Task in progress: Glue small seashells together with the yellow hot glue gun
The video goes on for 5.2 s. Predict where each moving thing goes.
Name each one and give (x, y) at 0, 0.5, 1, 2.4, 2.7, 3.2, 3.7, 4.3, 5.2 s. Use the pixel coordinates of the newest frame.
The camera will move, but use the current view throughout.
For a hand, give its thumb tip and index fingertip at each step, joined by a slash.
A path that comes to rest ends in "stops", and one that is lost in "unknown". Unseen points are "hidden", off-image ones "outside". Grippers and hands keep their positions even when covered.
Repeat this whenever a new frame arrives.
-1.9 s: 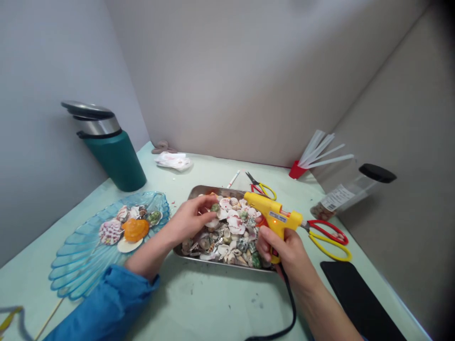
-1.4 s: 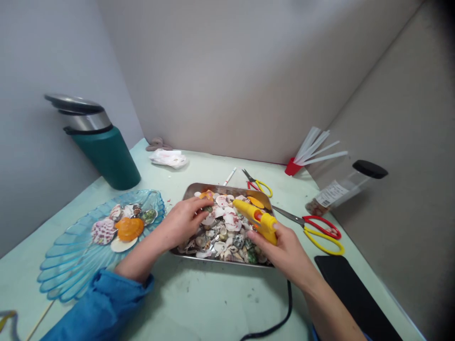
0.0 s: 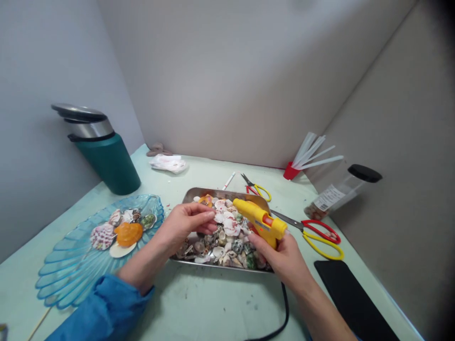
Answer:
yellow hot glue gun: (262, 224) (258, 219) (258, 215) (243, 243) (246, 240) (247, 239) (261, 231) (252, 231) (250, 230)
small flat white seashell: (214, 211) (231, 232) (231, 229) (209, 212) (212, 212) (211, 211) (210, 209) (211, 210) (211, 213)
left hand: (216, 212)/(214, 215) (234, 228)/(225, 231) (233, 229)/(227, 231) (213, 212)/(209, 215) (213, 211)/(208, 214) (212, 211)/(209, 213) (212, 209)/(208, 212) (213, 210)/(209, 213) (213, 212)/(210, 214)
right hand: (248, 233)/(248, 229) (235, 232)/(239, 225) (235, 226)/(239, 224) (241, 254)/(236, 243) (242, 251)/(238, 244) (243, 250)/(239, 246) (247, 243)/(247, 234) (240, 242)/(240, 245) (238, 243)/(236, 239)

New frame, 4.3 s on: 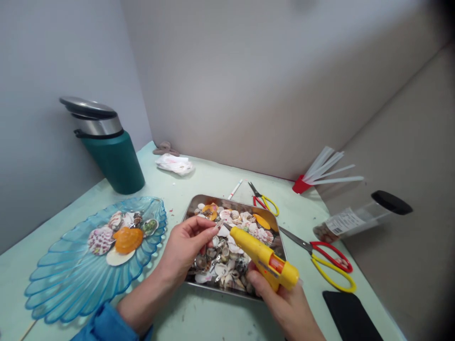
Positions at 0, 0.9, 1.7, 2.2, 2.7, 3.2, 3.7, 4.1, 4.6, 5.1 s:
yellow hot glue gun: (264, 259) (261, 258) (259, 260) (260, 259) (261, 260) (268, 258) (241, 248) (240, 241) (237, 231) (237, 231)
green spiral seashell: hidden hidden hidden hidden hidden hidden (204, 243) (200, 244) (226, 241) (244, 247)
small flat white seashell: (218, 226) (218, 229) (218, 228) (218, 228) (219, 228) (218, 226) (209, 210) (204, 208) (207, 212) (228, 240)
left hand: (221, 227)/(215, 229) (220, 229)/(216, 229) (220, 229)/(216, 230) (221, 230)/(217, 230) (219, 229)/(216, 230) (219, 227)/(216, 229) (206, 215)/(204, 214) (201, 214)/(200, 213) (206, 217)/(202, 216) (222, 242)/(224, 240)
right hand: (249, 269)/(248, 270) (247, 270)/(243, 263) (245, 270)/(240, 259) (245, 269)/(241, 258) (245, 269)/(241, 259) (253, 266)/(251, 265) (249, 260)/(253, 238) (210, 239)/(203, 236) (236, 227)/(225, 243) (251, 233)/(241, 249)

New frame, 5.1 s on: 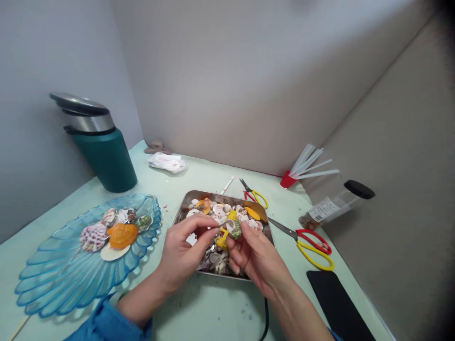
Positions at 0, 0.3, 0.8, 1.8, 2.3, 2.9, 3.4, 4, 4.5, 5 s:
green spiral seashell: (235, 229) (233, 230) (232, 233) (230, 234) (229, 234) (230, 234) (227, 233) (216, 222) (217, 220) (220, 219)
left hand: (216, 229)/(218, 228) (216, 234)/(224, 232) (217, 239)/(226, 236) (218, 242)/(229, 242) (221, 244)/(230, 242) (219, 246)/(229, 242) (224, 242)/(224, 224) (218, 231)/(215, 216) (220, 230)/(220, 211) (219, 227)/(219, 215)
right hand: (242, 220)/(233, 234) (241, 220)/(229, 228) (237, 222)/(224, 231) (236, 223)/(226, 234) (236, 223)/(227, 233) (237, 223)/(225, 228) (236, 227)/(224, 224) (234, 232)/(221, 229) (232, 221)/(226, 213) (229, 231)/(221, 212)

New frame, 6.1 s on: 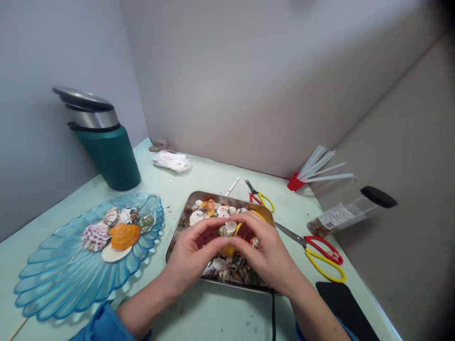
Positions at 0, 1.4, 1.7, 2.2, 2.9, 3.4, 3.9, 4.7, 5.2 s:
left hand: (230, 237)/(230, 223) (223, 230)/(223, 213) (223, 227)/(224, 211) (222, 226)/(223, 215) (220, 225)/(224, 214) (225, 229)/(222, 224) (223, 227)/(221, 224) (227, 237)/(225, 223) (228, 237)/(226, 222)

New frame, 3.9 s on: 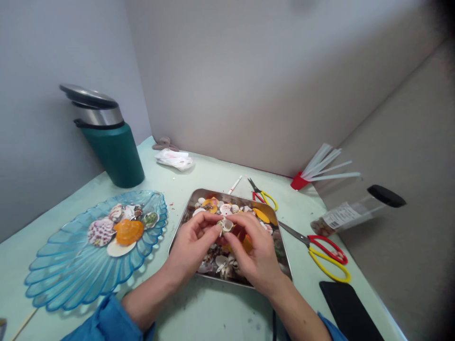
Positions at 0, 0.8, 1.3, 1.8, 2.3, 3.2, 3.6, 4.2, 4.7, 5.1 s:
left hand: (226, 224)/(224, 221) (231, 234)/(228, 220) (231, 234)/(229, 220) (232, 236)/(227, 215) (225, 229)/(227, 214) (225, 228)/(231, 216) (221, 221)/(226, 213) (224, 225)/(225, 218) stops

